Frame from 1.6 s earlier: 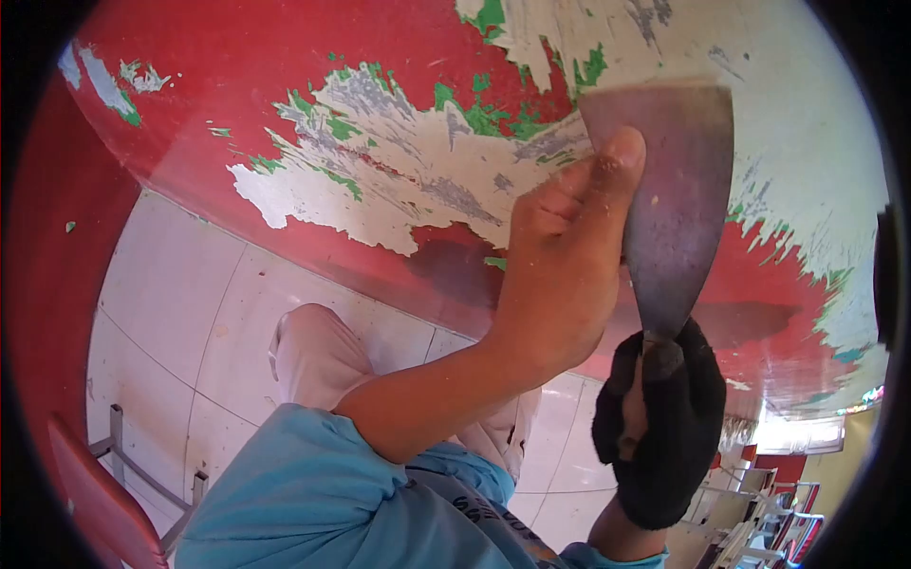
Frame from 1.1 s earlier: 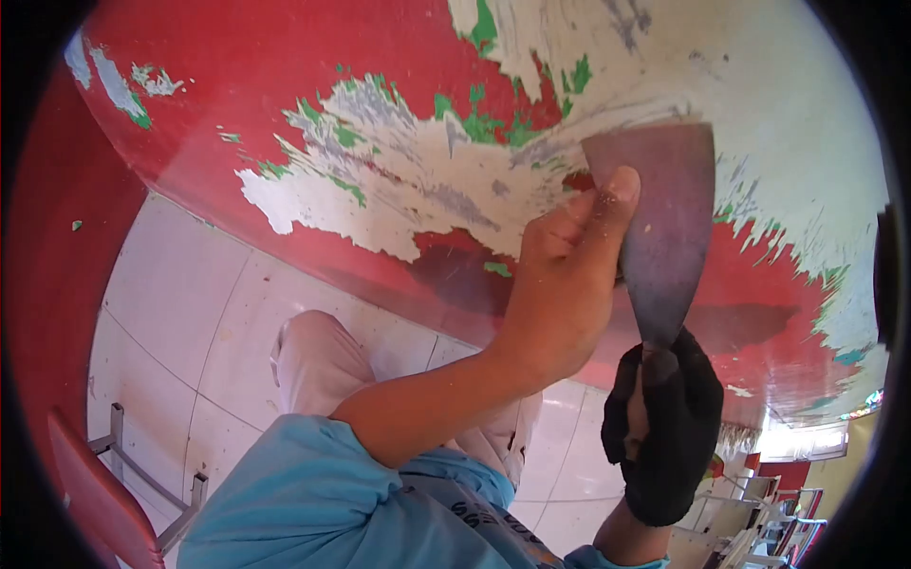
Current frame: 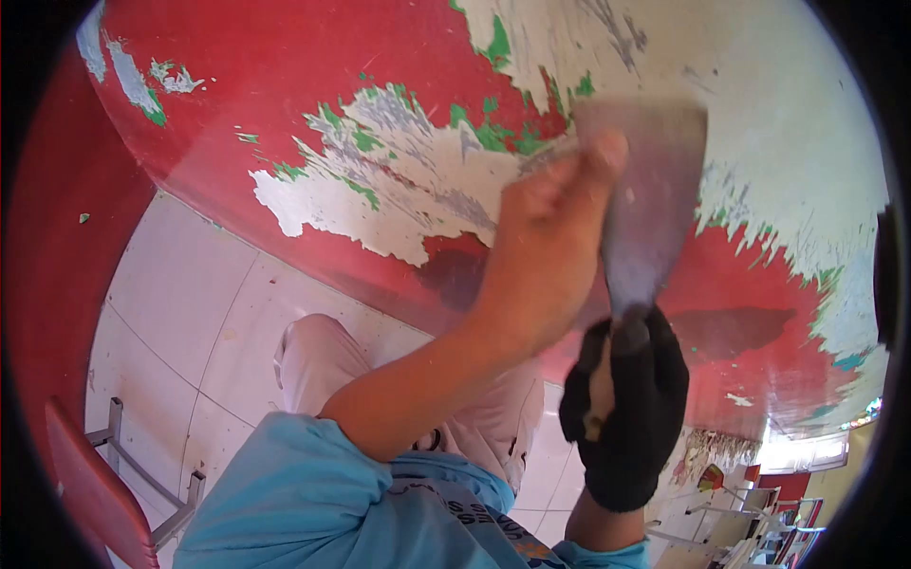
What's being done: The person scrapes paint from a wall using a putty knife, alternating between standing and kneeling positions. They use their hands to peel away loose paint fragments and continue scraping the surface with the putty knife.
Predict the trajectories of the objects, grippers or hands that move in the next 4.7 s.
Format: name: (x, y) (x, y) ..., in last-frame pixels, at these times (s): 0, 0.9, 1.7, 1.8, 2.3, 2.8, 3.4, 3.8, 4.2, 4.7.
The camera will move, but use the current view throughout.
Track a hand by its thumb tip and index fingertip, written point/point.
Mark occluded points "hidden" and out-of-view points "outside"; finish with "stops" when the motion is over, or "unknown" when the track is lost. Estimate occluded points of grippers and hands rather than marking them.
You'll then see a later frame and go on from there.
metal putty knife with wooden handle: (639, 256) (643, 255) (493, 394) (482, 387) (436, 392) (471, 388) (483, 339) (534, 325) (552, 316) (564, 315)
left hand: (594, 123)/(631, 171) (613, 132)/(642, 166) (270, 313)/(275, 308) (239, 335)/(239, 331) (397, 360)/(387, 340) (407, 375)/(410, 348) (488, 321)/(486, 304) (536, 265)/(536, 270) (536, 251)/(545, 269) (543, 252)/(557, 272)
right hand: (628, 318)/(600, 333) (636, 320)/(608, 339) (498, 430)/(492, 415) (488, 431)/(483, 411) (463, 437)/(446, 412) (493, 428)/(468, 414) (480, 397)/(471, 369) (537, 392)/(520, 335) (543, 384)/(553, 343) (561, 392)/(561, 358)

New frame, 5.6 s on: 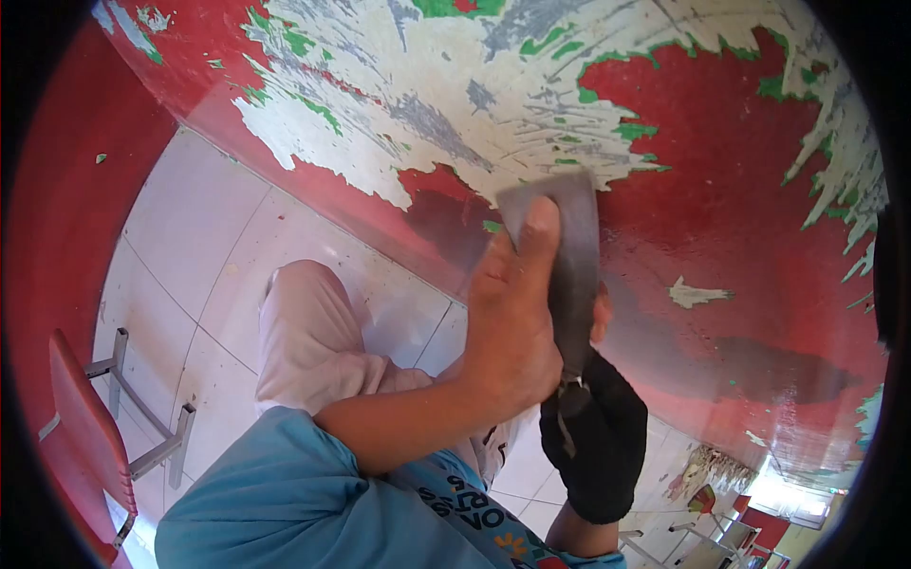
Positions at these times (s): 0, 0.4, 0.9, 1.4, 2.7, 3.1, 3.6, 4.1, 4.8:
metal putty knife with wooden handle: (572, 304) (576, 300) (577, 301) (583, 297) (550, 263) (502, 249) (446, 211) (433, 219) (406, 179)
left hand: (528, 191)/(568, 240) (531, 202)/(576, 257) (519, 184)/(564, 240) (527, 182)/(566, 229) (507, 158)/(556, 211) (428, 138)/(497, 193) (374, 128)/(454, 177) (376, 134)/(449, 171) (348, 111)/(424, 151)
right hand: (559, 385)/(566, 341) (554, 397)/(576, 349) (574, 394)/(570, 351) (552, 384)/(569, 342) (555, 357)/(548, 325) (524, 327)/(512, 313) (442, 313)/(455, 277) (428, 313)/(442, 304) (399, 285)/(422, 281)

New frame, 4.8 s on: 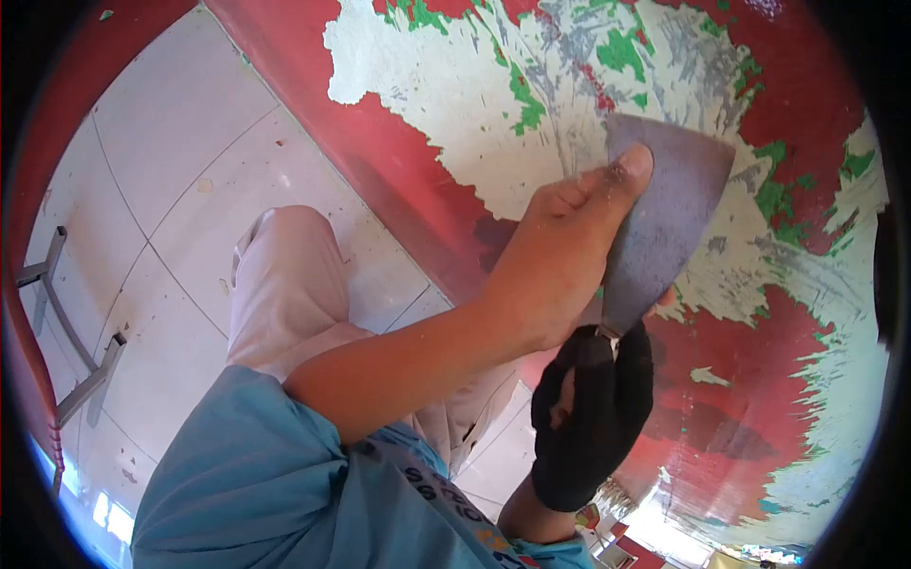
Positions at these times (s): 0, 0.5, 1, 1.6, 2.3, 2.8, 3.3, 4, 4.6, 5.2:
metal putty knife with wooden handle: (641, 263) (639, 259) (648, 278) (656, 249) (651, 257) (642, 323) (630, 275) (650, 231) (669, 216) (665, 235)
left hand: (638, 178)/(653, 242) (634, 152)/(660, 205) (660, 156)/(666, 229) (662, 136)/(675, 202) (664, 126)/(673, 200) (675, 302)/(653, 316) (624, 267)/(597, 294) (637, 217)/(619, 261) (633, 216)/(616, 251) (636, 225)/(622, 248)
right hand: (588, 341)/(588, 335) (574, 320)/(586, 302) (555, 361)/(584, 330) (599, 330)/(613, 313) (594, 338)/(593, 307) (591, 379)/(589, 345) (669, 285)/(659, 271) (682, 207)/(652, 189) (709, 203)/(669, 196) (724, 216)/(682, 198)

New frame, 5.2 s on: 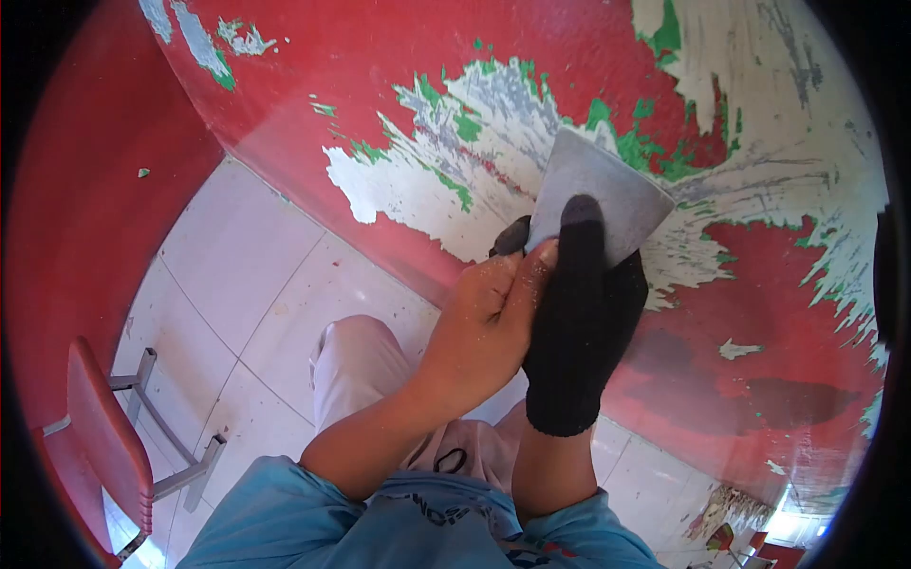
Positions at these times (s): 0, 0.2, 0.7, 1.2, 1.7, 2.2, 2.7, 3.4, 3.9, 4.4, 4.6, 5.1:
metal putty knife with wooden handle: (569, 242) (568, 241) (570, 239) (572, 228) (580, 209) (571, 260) (485, 377) (544, 386) (414, 243) (580, 398) (606, 372) (624, 349)
left hand: (539, 246)/(560, 267) (547, 245)/(560, 274) (544, 246)/(559, 261) (535, 243)/(558, 259) (542, 227)/(545, 272) (550, 264)/(544, 306) (483, 363)/(490, 389) (538, 381)/(540, 379) (456, 352)/(470, 338) (548, 391)/(554, 349) (602, 321)/(589, 299) (666, 290)/(646, 284)
right hand: (596, 199)/(566, 204) (576, 213)/(560, 218) (570, 205)/(567, 198) (578, 199)/(567, 198) (590, 175)/(561, 227) (589, 203)/(572, 234) (497, 346)/(489, 347) (531, 437)/(536, 405) (461, 347)/(464, 260) (556, 457)/(564, 402) (580, 440)/(606, 375) (593, 407)/(619, 358)

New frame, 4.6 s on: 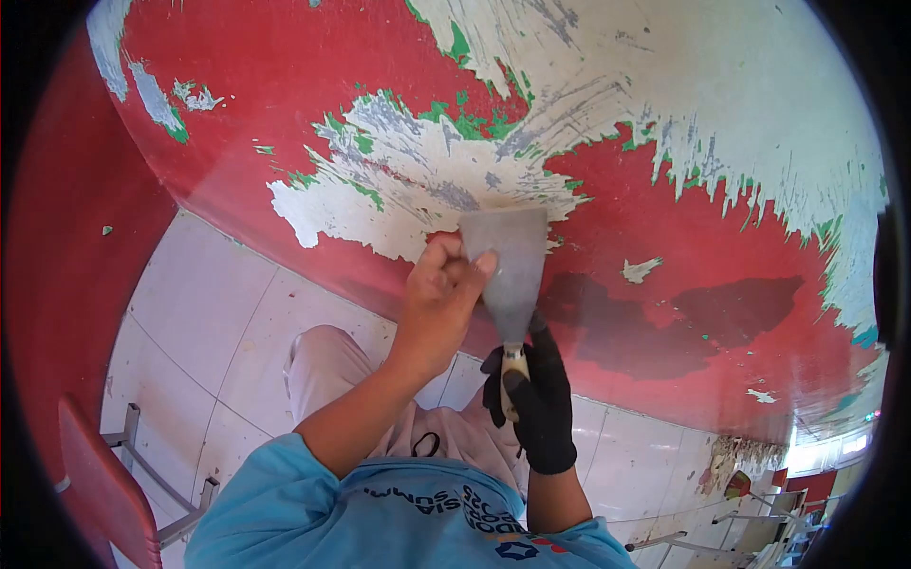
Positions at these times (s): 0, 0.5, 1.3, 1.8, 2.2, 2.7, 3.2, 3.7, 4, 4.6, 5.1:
metal putty knife with wooden handle: (511, 307) (520, 285) (522, 266) (529, 265) (534, 274) (532, 272) (527, 260) (520, 266) (506, 267) (515, 244) (530, 233)
left hand: (490, 263)/(480, 251) (528, 221)/(523, 227) (529, 202)/(525, 216) (536, 202)/(533, 214) (542, 202)/(537, 215) (543, 202)/(535, 216) (542, 199)/(533, 214) (538, 226)/(525, 235) (523, 230)/(512, 239) (545, 206)/(526, 216) (558, 205)/(541, 215)
right hand: (507, 373)/(517, 315) (513, 344)/(528, 300) (509, 338)/(511, 319) (515, 330)/(519, 305) (524, 335)/(526, 312) (523, 337)/(523, 315) (519, 324)/(518, 304) (520, 315)/(521, 292) (508, 319)/(513, 295) (512, 304)/(521, 276) (519, 304)/(529, 274)

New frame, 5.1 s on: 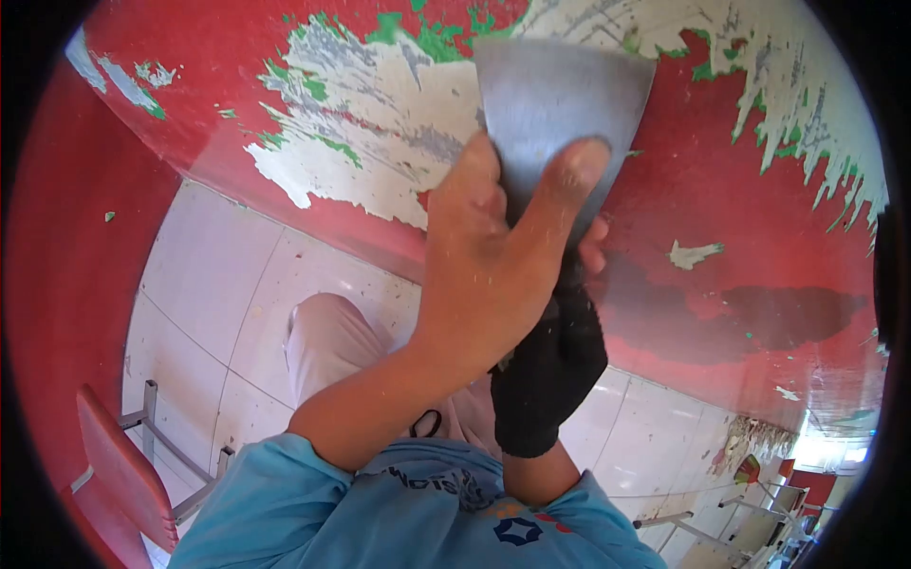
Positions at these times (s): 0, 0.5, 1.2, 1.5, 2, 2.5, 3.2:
metal putty knife with wooden handle: (544, 199) (526, 244) (493, 200) (491, 192) (545, 151) (426, 334) (466, 350)
left hand: (586, 161)/(560, 173) (560, 189)/(543, 207) (535, 175)/(505, 194) (530, 188)/(495, 201) (592, 163)/(541, 162) (406, 294)/(410, 297) (461, 356)/(474, 362)
right hand: (526, 298)/(543, 254) (509, 322)/(519, 298) (451, 290)/(467, 257) (431, 282)/(457, 263) (440, 277)/(465, 252) (435, 363)/(433, 358) (441, 408)/(443, 381)

